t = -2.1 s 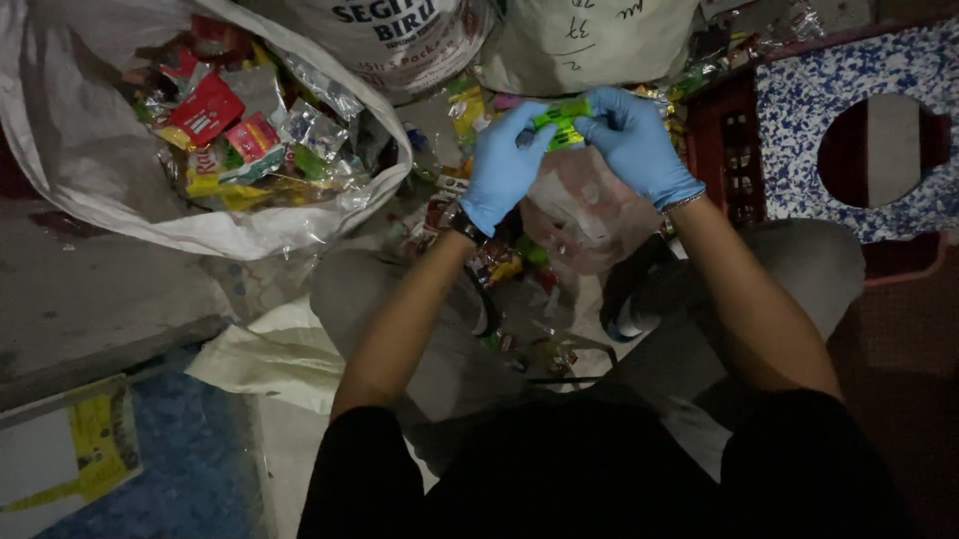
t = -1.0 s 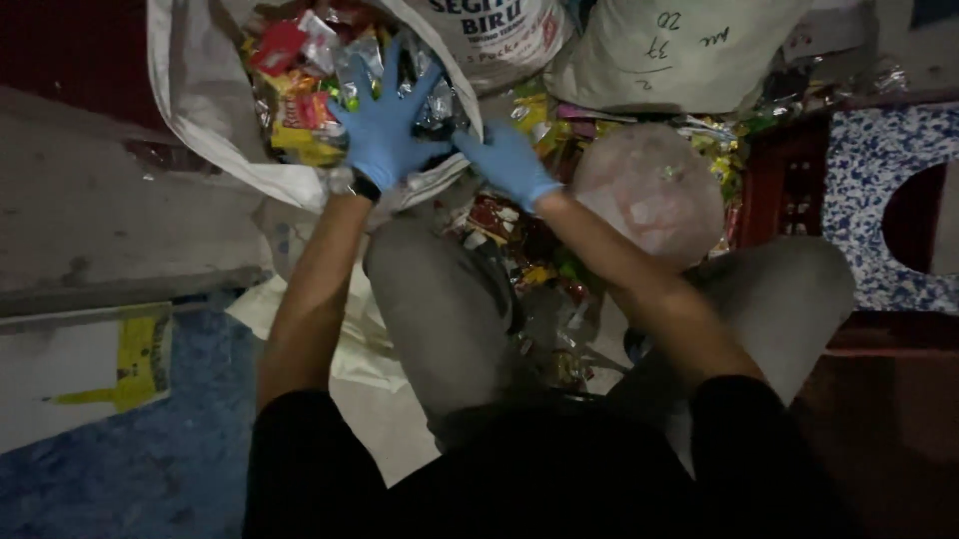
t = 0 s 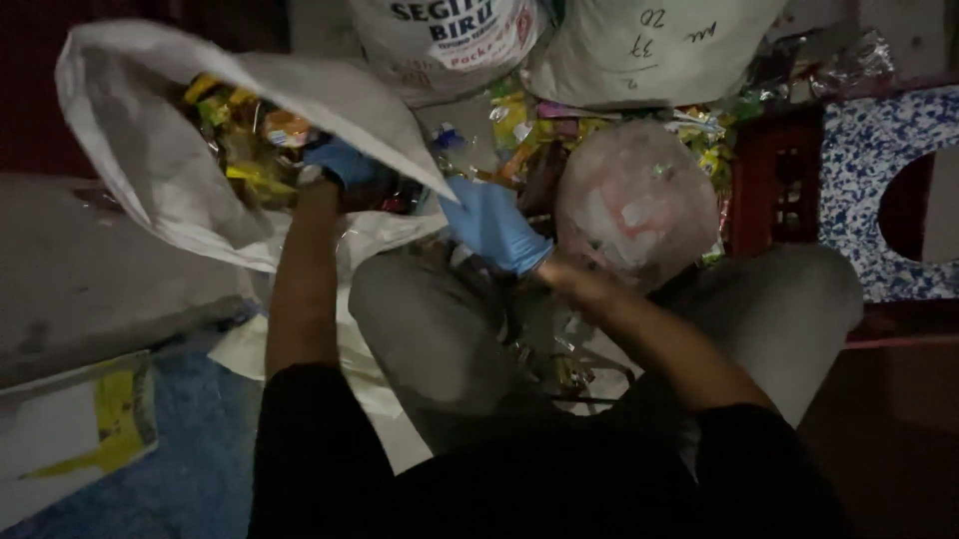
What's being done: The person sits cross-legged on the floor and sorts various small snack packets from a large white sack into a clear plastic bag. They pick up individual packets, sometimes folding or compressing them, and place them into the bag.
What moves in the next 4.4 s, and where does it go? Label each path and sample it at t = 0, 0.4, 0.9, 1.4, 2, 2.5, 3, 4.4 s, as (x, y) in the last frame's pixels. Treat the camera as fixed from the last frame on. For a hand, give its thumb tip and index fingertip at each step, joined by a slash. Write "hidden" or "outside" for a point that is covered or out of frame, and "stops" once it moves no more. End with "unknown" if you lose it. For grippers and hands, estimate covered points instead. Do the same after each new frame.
large open white sack of wrappers: (247, 150) (238, 175) (265, 159) (250, 177) (284, 161) stops
translucent pinkish plastic bag: (635, 204) (635, 204) (635, 204) (635, 204) (633, 201) (642, 205) (624, 202) (606, 207)
left hand: (380, 161)/(360, 135) (345, 190)/(341, 162) (388, 206)/(370, 161) (390, 183)/(371, 147) (333, 187)/(316, 163) (548, 220)/(549, 210) (549, 236)/(548, 225) (543, 212)/(531, 192)
right hand: (444, 200)/(445, 199) (446, 211)/(445, 203) (451, 220)/(448, 217) (431, 232)/(429, 233) (572, 258)/(582, 255) (635, 196)/(634, 193) (652, 198)/(660, 199) (631, 195)/(630, 185)

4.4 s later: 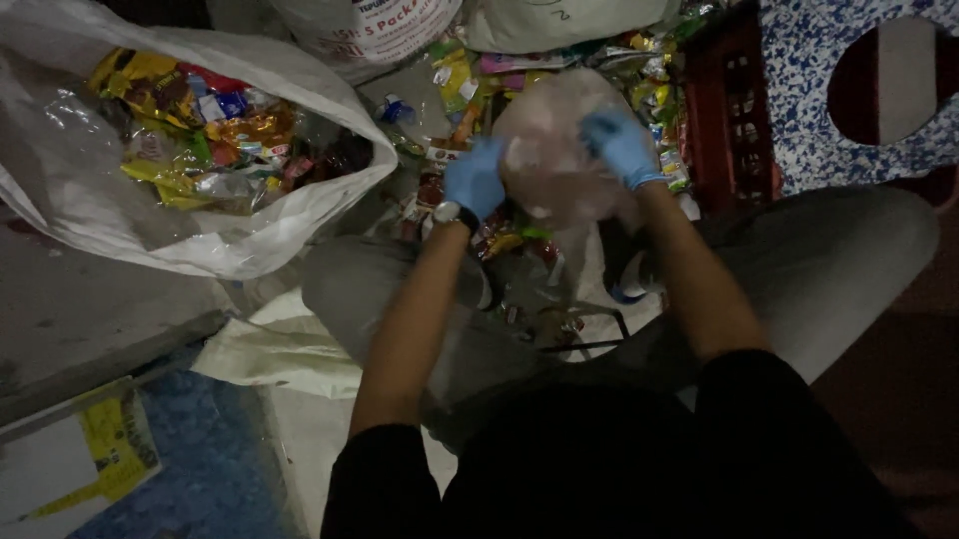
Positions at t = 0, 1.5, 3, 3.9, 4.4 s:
translucent pinkish plastic bag: (566, 147) (594, 211) stops
large brown and white food packet: (437, 168) hidden (551, 98) (569, 136) (615, 152)
bunch of mixed snack wrappers: (435, 210) (454, 201) (575, 140) (571, 198) (571, 198)
left hand: (498, 161)/(483, 141) (472, 197)/(469, 194) (541, 180)/(565, 131) (516, 147)/(517, 82) (561, 125)/(540, 128)
right hand: (588, 129)/(586, 118) (448, 219)/(454, 201) (616, 153)/(611, 134) (610, 98)/(618, 98) (657, 90)/(658, 94)

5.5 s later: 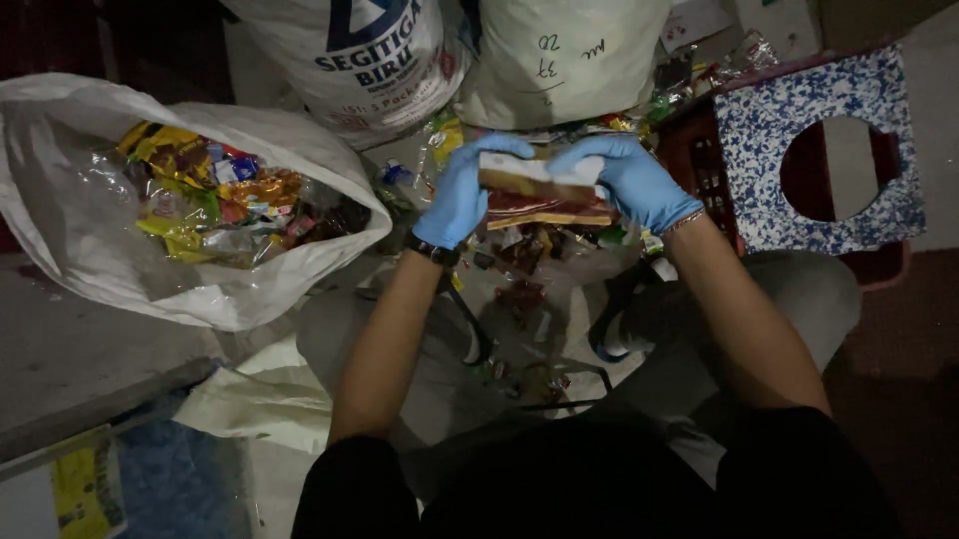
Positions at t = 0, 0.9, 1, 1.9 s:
large brown and white food packet: (545, 187) (557, 176) (553, 178) (551, 207)
left hand: (519, 152)/(528, 138) (527, 169)/(530, 148) (527, 163)/(534, 146) (525, 189)/(537, 174)
right hand: (571, 153)/(555, 150) (576, 157)/(576, 139) (573, 160)/(565, 138) (561, 208)/(558, 209)

